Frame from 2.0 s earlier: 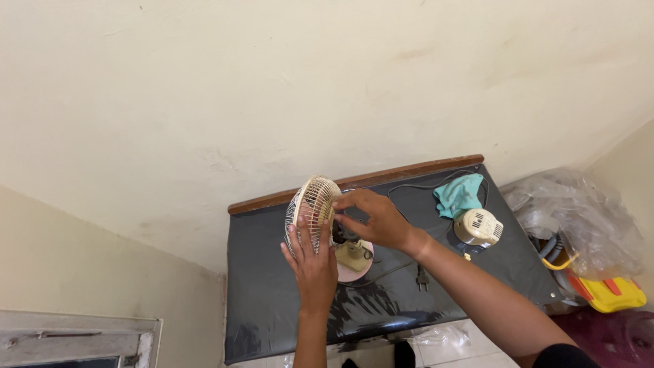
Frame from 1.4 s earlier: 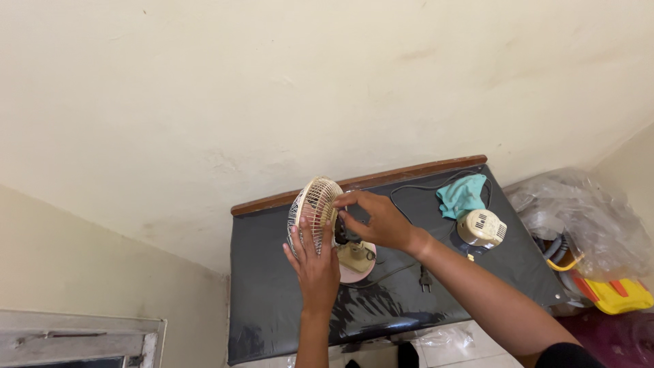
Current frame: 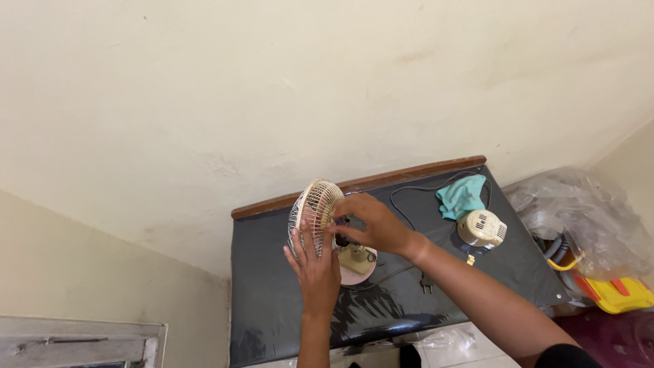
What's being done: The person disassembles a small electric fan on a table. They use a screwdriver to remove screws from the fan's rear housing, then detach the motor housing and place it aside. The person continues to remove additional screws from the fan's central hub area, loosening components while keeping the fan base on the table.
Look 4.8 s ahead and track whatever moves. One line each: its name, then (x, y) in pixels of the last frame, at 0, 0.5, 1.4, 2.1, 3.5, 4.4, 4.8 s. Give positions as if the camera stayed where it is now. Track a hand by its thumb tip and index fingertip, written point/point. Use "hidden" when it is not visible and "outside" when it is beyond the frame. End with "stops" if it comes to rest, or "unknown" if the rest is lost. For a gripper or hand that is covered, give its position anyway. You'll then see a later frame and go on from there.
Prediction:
blue-handled screwdriver: (346, 198) (347, 198) (349, 198) (376, 212) (460, 260) (448, 251) (442, 247)
left hand: (334, 251)/(329, 224) (335, 251)/(328, 224) (337, 251)/(328, 225) (367, 248)/(357, 222) (434, 287)/(432, 251) (391, 261)/(386, 231) (348, 262)/(332, 233)
right hand: (334, 233)/(336, 216) (334, 232)/(334, 219) (345, 223)/(336, 207) (398, 225)/(404, 217) (466, 274)/(471, 274) (403, 245)/(406, 237) (358, 249)/(355, 236)

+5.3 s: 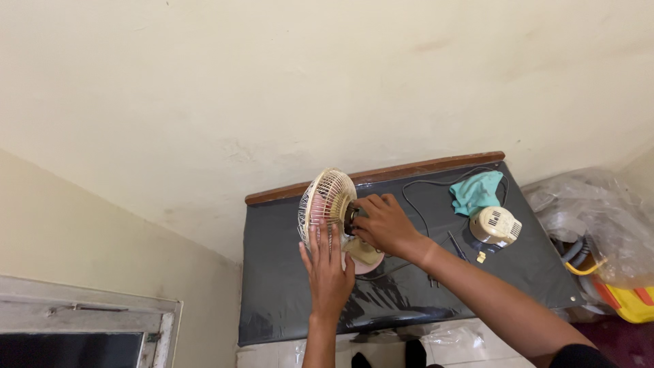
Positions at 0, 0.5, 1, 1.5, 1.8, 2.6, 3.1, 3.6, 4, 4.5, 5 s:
left hand: (347, 255)/(333, 225) (348, 254)/(334, 223) (347, 254)/(334, 223) (349, 254)/(335, 224) (349, 254)/(337, 223) (431, 275)/(431, 239) (431, 286)/(434, 252) (430, 282)/(431, 247) (434, 274)/(434, 239) (423, 263)/(414, 224) (387, 252)/(372, 219)
right hand: (355, 233)/(359, 225) (360, 229)/(354, 229) (355, 230)/(356, 229) (360, 229)/(358, 227) (360, 233)/(354, 229) (433, 237)/(433, 230) (460, 269)/(460, 266) (459, 270)/(457, 260) (446, 255)/(447, 236) (424, 240)/(423, 217) (391, 237)/(391, 211)

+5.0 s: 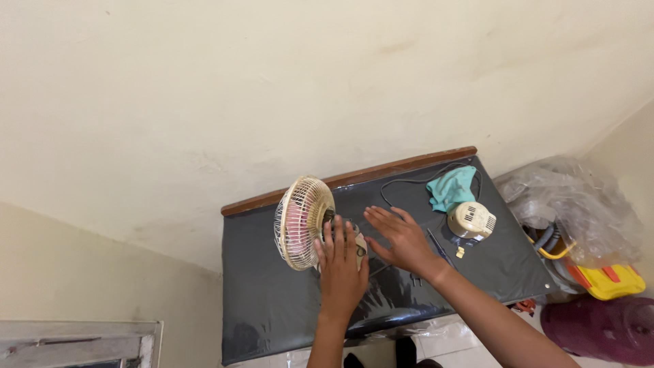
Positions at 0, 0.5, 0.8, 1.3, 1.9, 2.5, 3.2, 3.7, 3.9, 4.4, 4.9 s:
dark gray gearbox cover: (344, 228) (344, 228) (343, 225) (341, 224) (345, 227) (339, 231) (336, 228) (340, 224) (355, 220) (400, 213) (425, 231)
left hand: (365, 255)/(347, 223) (337, 259)/(315, 229) (336, 262)/(312, 230) (336, 260)/(311, 229) (336, 259)/(315, 229) (343, 245)/(320, 231) (340, 241)/(324, 234) (341, 235)/(328, 226) (356, 237)/(342, 222) (402, 249)/(391, 219) (419, 269)/(411, 233)
right hand: (368, 239)/(366, 213) (340, 244)/(343, 212) (339, 241)/(342, 207) (333, 240)/(333, 203) (335, 243)/(335, 211) (355, 234)/(342, 221) (353, 231)/(342, 221) (356, 234)/(347, 215) (368, 226)/(363, 210) (409, 223)/(408, 208) (432, 240)/(434, 228)

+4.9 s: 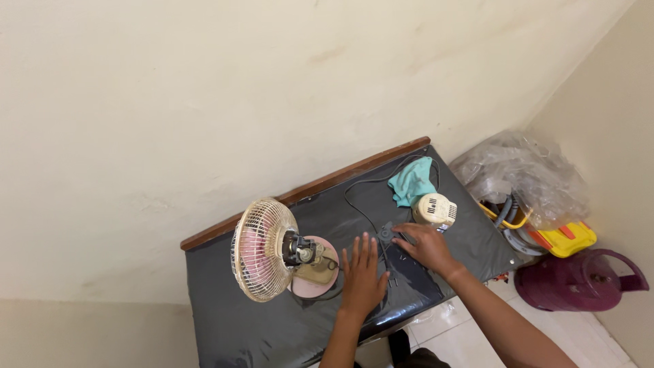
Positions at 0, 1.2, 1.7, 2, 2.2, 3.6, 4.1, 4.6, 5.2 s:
small white gear shaft: (306, 244) (306, 244) (306, 244) hidden hidden (301, 242) (360, 222) (380, 230) (380, 235)
left hand: (387, 274)/(372, 240) (386, 265)/(372, 233) (378, 261)/(360, 227) (351, 263)/(328, 231) (337, 268)/(311, 238) (317, 271)/(288, 246) (361, 263)/(339, 231) (378, 265)/(361, 232) (371, 264)/(354, 232)
right hand: (394, 242)/(394, 230) (394, 244)/(394, 227) (368, 235)/(367, 216) (343, 239)/(338, 221) (332, 242)/(325, 224) (302, 240)/(302, 232) (360, 217)/(361, 208) (381, 225)/(381, 218) (384, 228)/(383, 223)

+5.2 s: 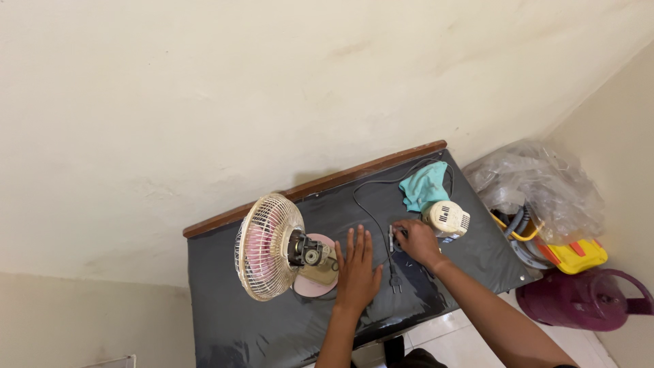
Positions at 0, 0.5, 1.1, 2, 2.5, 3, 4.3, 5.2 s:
small round cream gear: (312, 256) (312, 256) (312, 256) (312, 256) (310, 251) (308, 250) (394, 234) hidden
left hand: (380, 267)/(366, 232) (379, 268)/(363, 233) (364, 272)/(344, 238) (322, 276)/(293, 245) (318, 279)/(288, 248) (318, 275)/(291, 246) (387, 268)/(375, 231) (393, 266)/(383, 229)
right hand: (396, 231)/(395, 225) (384, 227)/(384, 219) (357, 234)/(356, 225) (313, 258)/(311, 248) (308, 261)/(309, 253) (302, 256)/(306, 246) (394, 234)/(391, 225) (390, 241)/(386, 226)

